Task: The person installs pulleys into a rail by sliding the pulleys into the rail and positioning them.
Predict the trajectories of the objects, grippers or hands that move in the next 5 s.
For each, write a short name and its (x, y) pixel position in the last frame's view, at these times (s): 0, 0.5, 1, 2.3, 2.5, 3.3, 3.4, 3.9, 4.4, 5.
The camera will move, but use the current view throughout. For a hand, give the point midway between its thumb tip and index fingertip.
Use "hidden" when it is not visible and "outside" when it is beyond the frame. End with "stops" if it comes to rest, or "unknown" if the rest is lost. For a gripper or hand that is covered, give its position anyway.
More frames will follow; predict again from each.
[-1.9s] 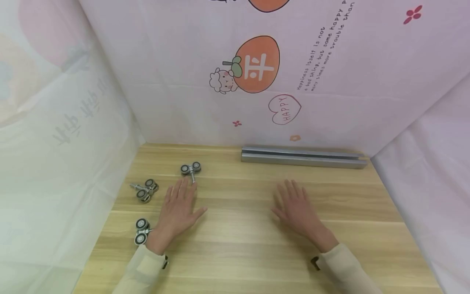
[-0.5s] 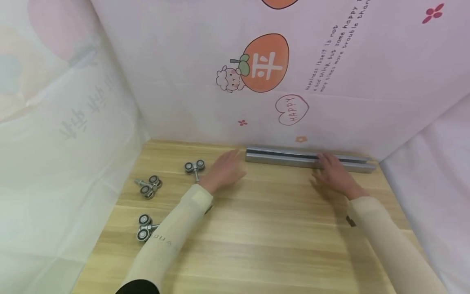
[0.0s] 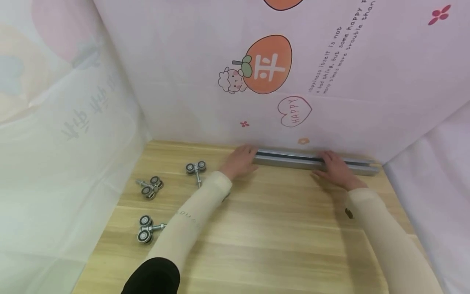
silver metal rail: (311, 163) (311, 162) (312, 162) (310, 168) (309, 172) (300, 188) (299, 191) (294, 202) (291, 208) (291, 210)
left hand: (262, 157) (272, 157) (270, 156) (264, 160) (263, 163) (251, 177) (250, 181) (245, 195) (241, 204) (239, 205)
right hand: (320, 163) (320, 163) (322, 162) (322, 170) (321, 174) (312, 190) (312, 193) (310, 204) (306, 211) (305, 212)

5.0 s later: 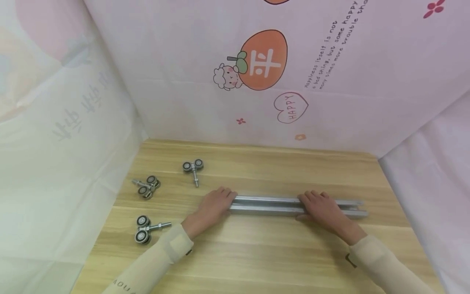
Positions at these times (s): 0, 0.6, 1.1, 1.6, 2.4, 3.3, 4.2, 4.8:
four-wheel metal pulley with bolt: (144, 229) (144, 229) (144, 229) (144, 229) (144, 229) (166, 221) (155, 224) (151, 229)
left hand: (237, 203) (235, 203) (215, 198) (190, 202) (175, 226) (169, 225) (165, 212) (152, 217)
right hand: (303, 209) (302, 208) (310, 208) (323, 208) (333, 209) stops

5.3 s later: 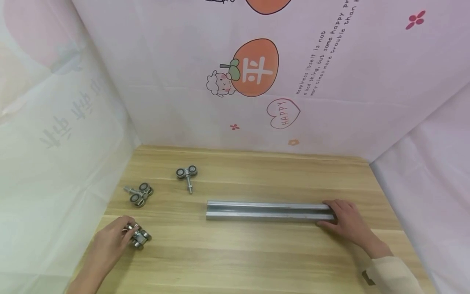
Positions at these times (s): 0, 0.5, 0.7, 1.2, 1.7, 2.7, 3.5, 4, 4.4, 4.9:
four-wheel metal pulley with bolt: (139, 236) (141, 236) (141, 236) (143, 237) (145, 237) (166, 217) (190, 209) (199, 209) (205, 209) (209, 210)
left hand: (141, 228) (141, 235) (140, 236) (140, 235) (140, 235) (163, 216) (188, 208) (198, 208) (204, 210) (208, 210)

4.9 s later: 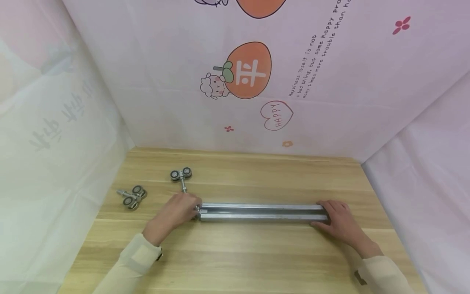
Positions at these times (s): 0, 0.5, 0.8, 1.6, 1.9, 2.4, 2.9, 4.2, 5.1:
four-wheel metal pulley with bolt: (202, 212) (203, 211) (204, 211) (207, 211) (210, 211) (216, 211) (222, 211) (246, 212) (262, 212)
left hand: (202, 212) (203, 211) (203, 210) (207, 212) (210, 211) (214, 212) (221, 211) (244, 211) (260, 211)

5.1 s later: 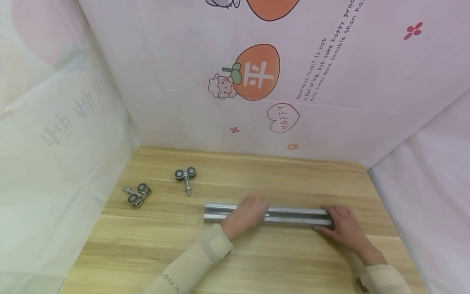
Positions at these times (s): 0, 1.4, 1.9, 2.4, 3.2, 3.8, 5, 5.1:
four-wheel metal pulley with bolt: (266, 214) hidden (276, 213) (276, 213) (276, 213) (271, 212) (274, 214) (275, 214)
right hand: (324, 218) (323, 218) (323, 217) (314, 208) (284, 207) (275, 216) (282, 215) (282, 215)

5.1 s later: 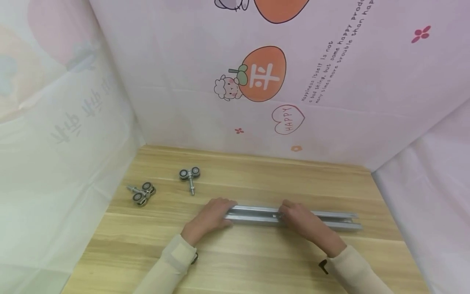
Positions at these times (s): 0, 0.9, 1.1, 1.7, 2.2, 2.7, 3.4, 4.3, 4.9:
four-wheel metal pulley with bolt: (278, 216) (285, 215) (289, 216) (298, 217) (307, 218) (314, 217) (321, 217) (331, 218) (337, 219)
right hand: (285, 216) (292, 217) (296, 217) (306, 218) (313, 218) (319, 218) (327, 219) (338, 219) (345, 220)

